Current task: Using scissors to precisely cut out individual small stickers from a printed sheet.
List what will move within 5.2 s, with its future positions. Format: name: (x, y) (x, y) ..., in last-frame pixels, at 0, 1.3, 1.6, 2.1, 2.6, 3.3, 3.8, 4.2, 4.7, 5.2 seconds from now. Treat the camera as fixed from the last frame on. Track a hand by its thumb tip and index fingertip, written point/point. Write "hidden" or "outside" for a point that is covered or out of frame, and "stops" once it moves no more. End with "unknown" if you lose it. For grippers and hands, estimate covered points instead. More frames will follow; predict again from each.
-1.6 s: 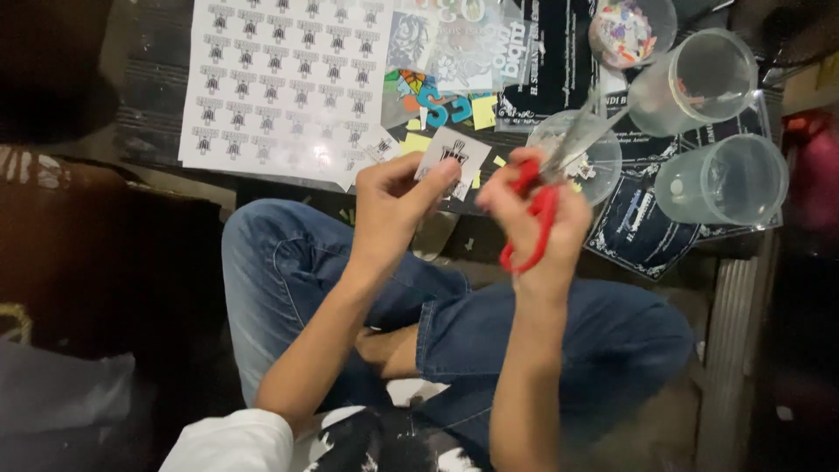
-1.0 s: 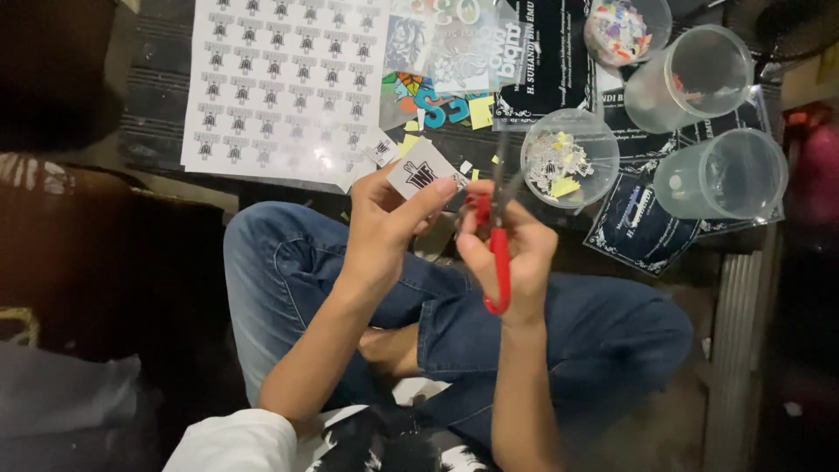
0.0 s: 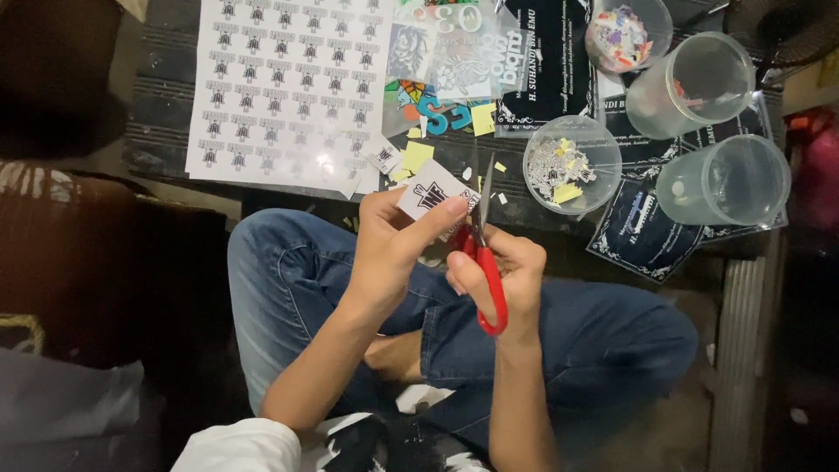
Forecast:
red-handled scissors: (478, 241) (469, 241) (467, 240) (469, 240) (468, 240) (468, 239) (461, 243) stops
small white sticker with black logo: (437, 195) (429, 175) (439, 160) (438, 164) (440, 170) (439, 165) stops
left hand: (472, 201)/(457, 223) (456, 190)/(442, 218) (453, 182)/(442, 206) (456, 180)/(451, 209) (462, 184)/(459, 206) (458, 183)/(451, 200) (446, 173)/(437, 200) (438, 167)/(434, 193) (442, 170)/(435, 204) (442, 171)/(429, 207)
right hand: (447, 249)/(454, 272) (445, 256)/(443, 266) (445, 255)/(442, 255) (444, 250)/(446, 274) (443, 242)/(447, 282) (441, 244)/(447, 277) (437, 259)/(438, 265) (433, 260)/(434, 272) (434, 252)/(439, 281) (434, 261)/(435, 273)

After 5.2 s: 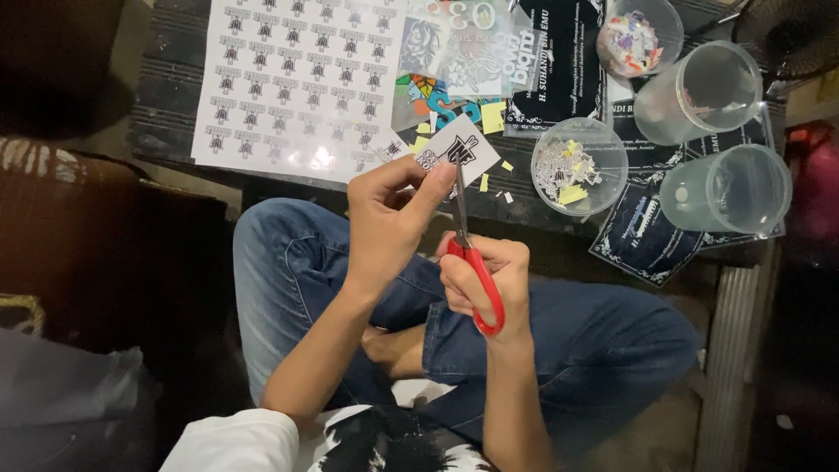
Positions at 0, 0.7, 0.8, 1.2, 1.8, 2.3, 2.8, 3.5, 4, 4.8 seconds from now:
red-handled scissors: (465, 241) (479, 240) (479, 238) (480, 236) (483, 235) (476, 237) (476, 242) stops
small white sticker with black logo: (456, 155) (458, 163) (457, 162) (454, 158) (454, 170) (444, 166) (442, 171) (447, 173) (461, 165) (467, 169)
left hand: (454, 165)/(440, 201) (479, 180)/(469, 204) (475, 180)/(467, 204) (466, 176)/(462, 188) (478, 188)/(465, 211) (467, 175)/(454, 209) (461, 184)/(439, 219) (452, 199)/(450, 204) (447, 176)/(441, 202) (442, 173)/(442, 202)
right hand: (441, 255)/(441, 268) (453, 244)/(460, 282) (453, 243)/(458, 280) (454, 245)/(469, 285) (456, 240)/(469, 282) (448, 245)/(464, 283) (449, 249)/(462, 282) (455, 266)/(459, 280) (453, 264)/(457, 278) (447, 264)/(461, 286)

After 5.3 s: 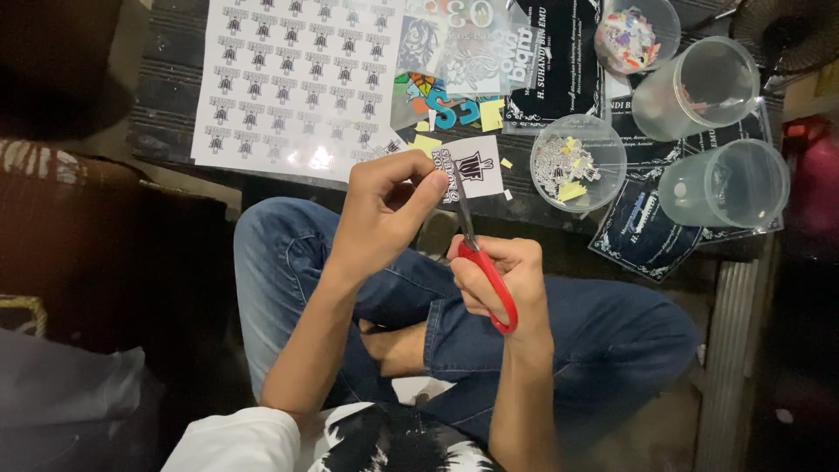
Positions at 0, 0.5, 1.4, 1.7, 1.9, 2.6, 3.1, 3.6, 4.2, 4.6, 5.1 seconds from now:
small white sticker with black logo: (467, 168) (481, 156) (474, 159) (471, 162) (469, 164) (468, 169) (471, 171) stops
left hand: (441, 171)/(442, 199) (457, 177)/(460, 204) (449, 168)/(454, 195) (447, 166)/(448, 196) (445, 165)/(445, 195) (444, 169)/(450, 195) (450, 172)/(451, 198) (449, 172)/(453, 198) (461, 180)/(462, 201) stops
right hand: (448, 261)/(453, 273) (455, 242)/(461, 274) (446, 248)/(454, 273) (448, 252)/(447, 266) (449, 255)/(446, 267) (448, 252)/(443, 261) (449, 249)/(448, 266) (448, 253)/(446, 263) (453, 247)/(463, 276) (451, 247)/(466, 283) (451, 246)/(465, 283)

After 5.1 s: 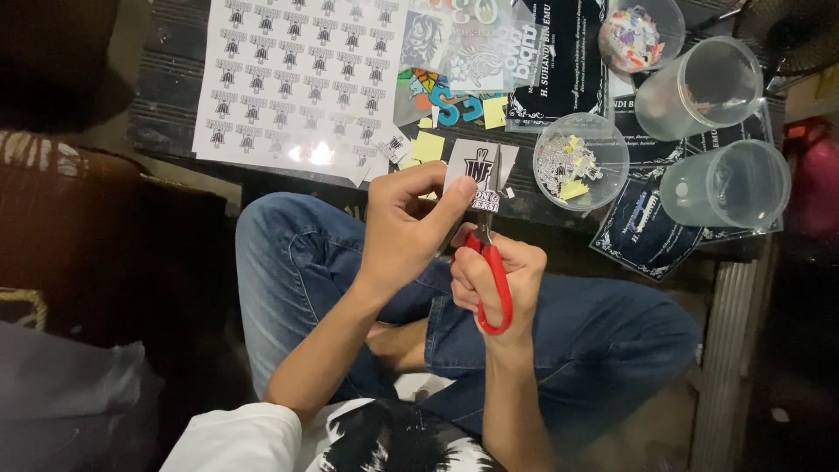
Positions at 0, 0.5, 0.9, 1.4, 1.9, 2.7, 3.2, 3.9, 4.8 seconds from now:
small white sticker with black logo: (478, 173) (476, 175) (481, 176) (483, 176) (467, 182) (484, 189) (466, 193) (453, 198) (476, 192)
left hand: (467, 180)/(469, 201) (464, 181)/(463, 208) (470, 187)/(469, 214) (475, 186)/(476, 212) (459, 176)/(464, 190) (483, 185)/(483, 202) (462, 183)/(462, 205) (454, 191)/(456, 202) (472, 187)/(470, 210)
right hand: (454, 244)/(468, 282) (455, 243)/(467, 279) (457, 241)/(470, 275) (460, 239)/(473, 276) (458, 246)/(464, 266) (462, 245)/(474, 282) (454, 250)/(480, 287) (453, 263)/(457, 279) (454, 247)/(471, 289)

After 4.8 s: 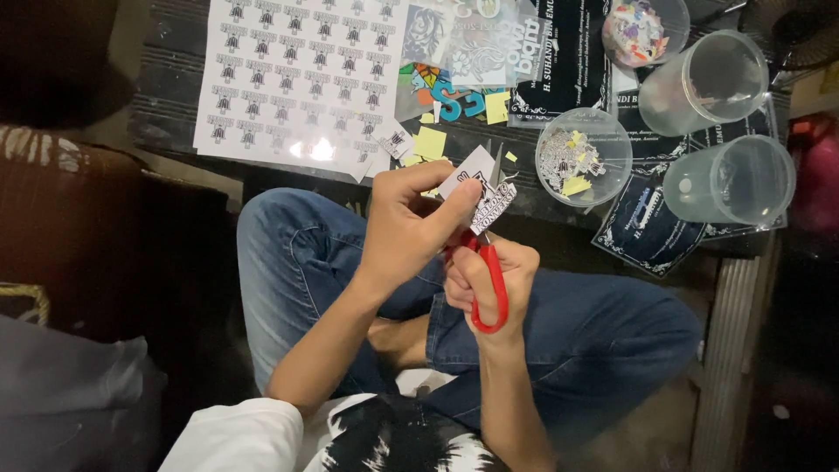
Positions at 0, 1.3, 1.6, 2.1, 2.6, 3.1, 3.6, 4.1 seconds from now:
small white sticker with black logo: (477, 190) (457, 197) (456, 196) (461, 196) stops
left hand: (473, 184)/(471, 208) (459, 188)/(463, 188) stops
right hand: (455, 245)/(472, 287) (457, 260)/(457, 271) (456, 261)/(453, 262) (456, 254)/(456, 264) (456, 247)/(467, 281) (450, 242)/(469, 285) (461, 244)/(469, 268) (462, 243)/(464, 271)

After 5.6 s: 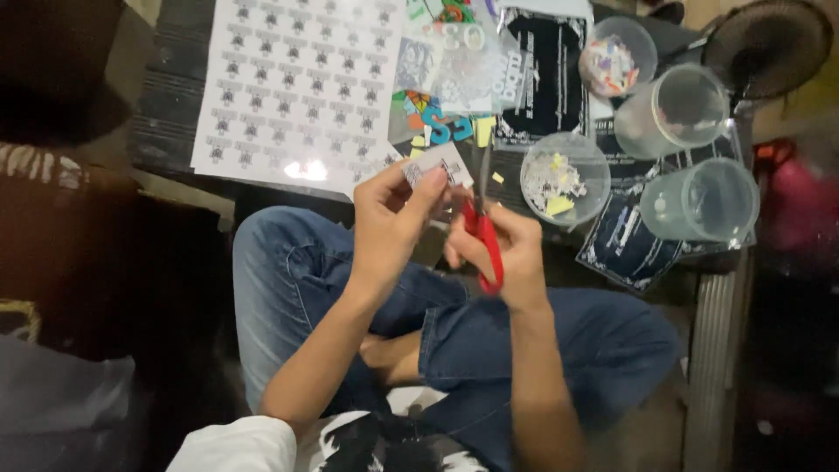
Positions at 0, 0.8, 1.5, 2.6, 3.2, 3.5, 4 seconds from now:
red-handled scissors: (480, 212) (468, 233) stops
left hand: (445, 167)/(446, 191) (451, 183)/(454, 197) (456, 183)/(459, 198) (457, 177)/(460, 202) (456, 180)/(457, 213) (457, 181)/(452, 220) (459, 182)/(459, 216)
right hand: (439, 236)/(448, 234) (434, 258)/(452, 271) (439, 256)/(453, 271) (439, 252)/(450, 262) (445, 250)/(454, 271) (448, 249)/(459, 279) (448, 244)/(460, 281)

